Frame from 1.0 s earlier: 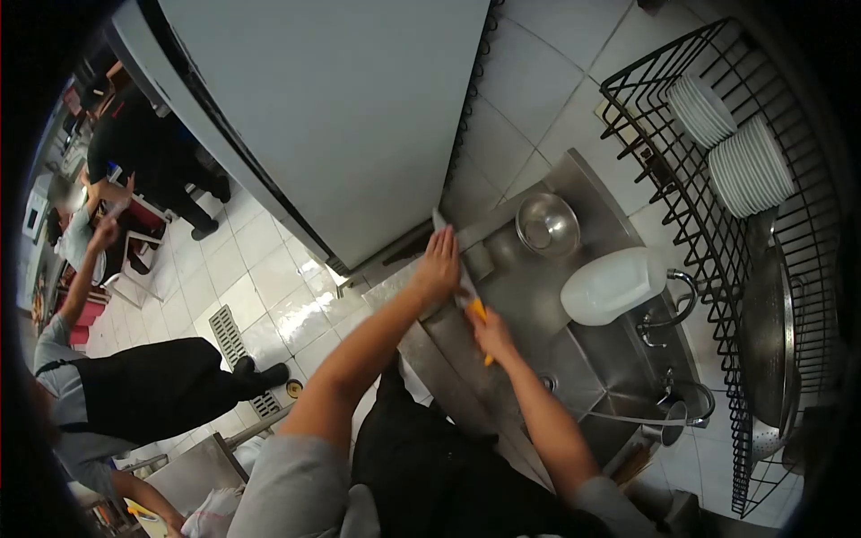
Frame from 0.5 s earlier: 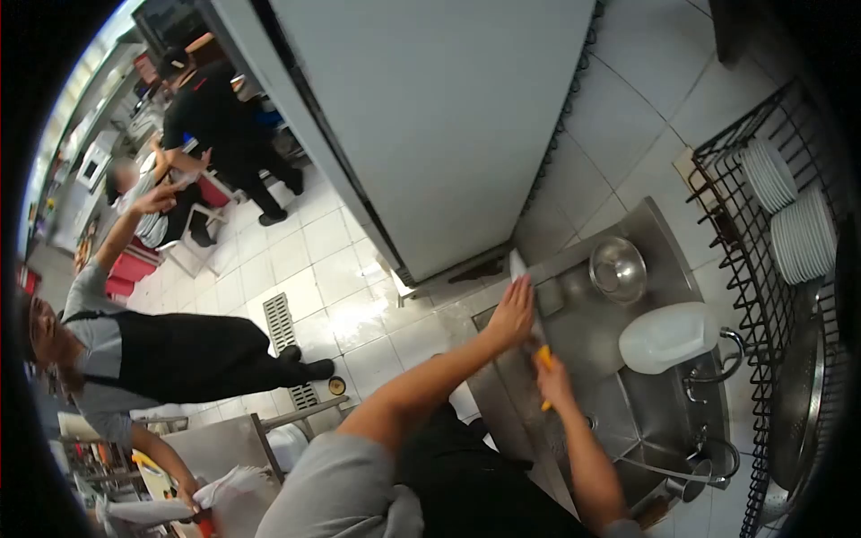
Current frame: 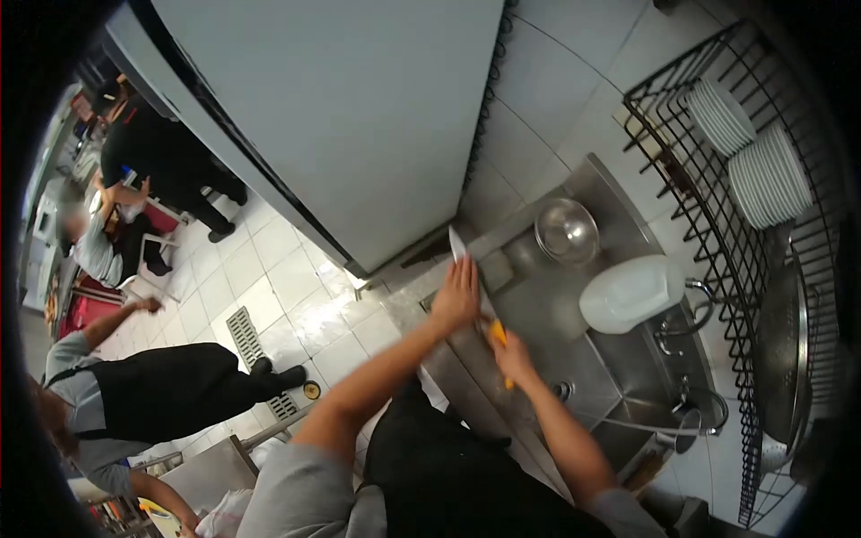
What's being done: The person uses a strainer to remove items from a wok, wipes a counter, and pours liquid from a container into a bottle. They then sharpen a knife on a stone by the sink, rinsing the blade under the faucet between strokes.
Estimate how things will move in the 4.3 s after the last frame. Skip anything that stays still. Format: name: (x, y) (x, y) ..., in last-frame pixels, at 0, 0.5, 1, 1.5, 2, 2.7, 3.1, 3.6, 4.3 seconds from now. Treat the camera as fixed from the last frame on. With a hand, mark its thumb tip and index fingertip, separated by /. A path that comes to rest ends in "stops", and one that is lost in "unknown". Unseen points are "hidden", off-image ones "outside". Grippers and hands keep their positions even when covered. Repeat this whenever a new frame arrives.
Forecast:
kitchen knife with yellow-orange handle: (482, 305) (487, 324) (488, 343) (483, 353) (485, 369) (511, 229) (496, 287) (454, 344) (420, 358)
left hand: (481, 307)/(471, 266) (492, 331)/(478, 282) (487, 338)/(477, 304) (491, 353)/(473, 310) (490, 364)/(477, 322) (407, 419)/(398, 396) (478, 485)/(485, 457) (449, 333)/(441, 355) (418, 341)/(420, 364)
right hand: (491, 336)/(494, 336) (497, 356)/(499, 354) (501, 370)/(502, 368) (496, 383)/(501, 378) (495, 392)/(496, 394) (513, 280)/(528, 269) (514, 311)/(505, 314) (469, 375)/(481, 366) (532, 270)/(529, 280)

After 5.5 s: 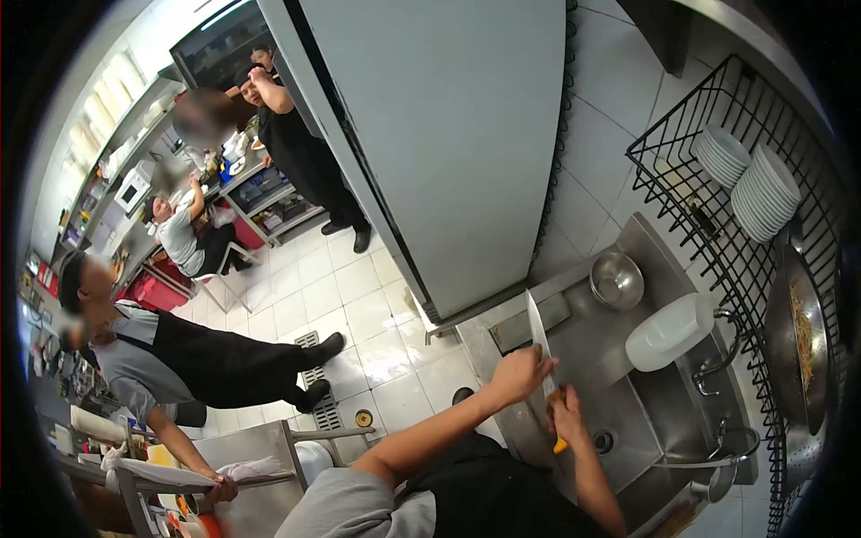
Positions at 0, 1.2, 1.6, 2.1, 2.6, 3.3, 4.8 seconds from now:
kitchen knife with yellow-orange handle: (546, 373) (541, 405) (549, 356) (551, 340) (551, 326) (542, 370) (551, 325)
left hand: (551, 362)/(536, 364) (543, 395)/(530, 350) (546, 345)/(538, 308) (547, 332)/(541, 296) (552, 322)/(545, 282) (541, 357)/(536, 322) (551, 323)/(548, 279)
right hand: (553, 398)/(558, 388) (547, 413)/(549, 420) (550, 371)/(553, 377) (551, 360)/(554, 368) (550, 340)/(552, 350) (542, 383)/(546, 393) (547, 344)/(548, 346)

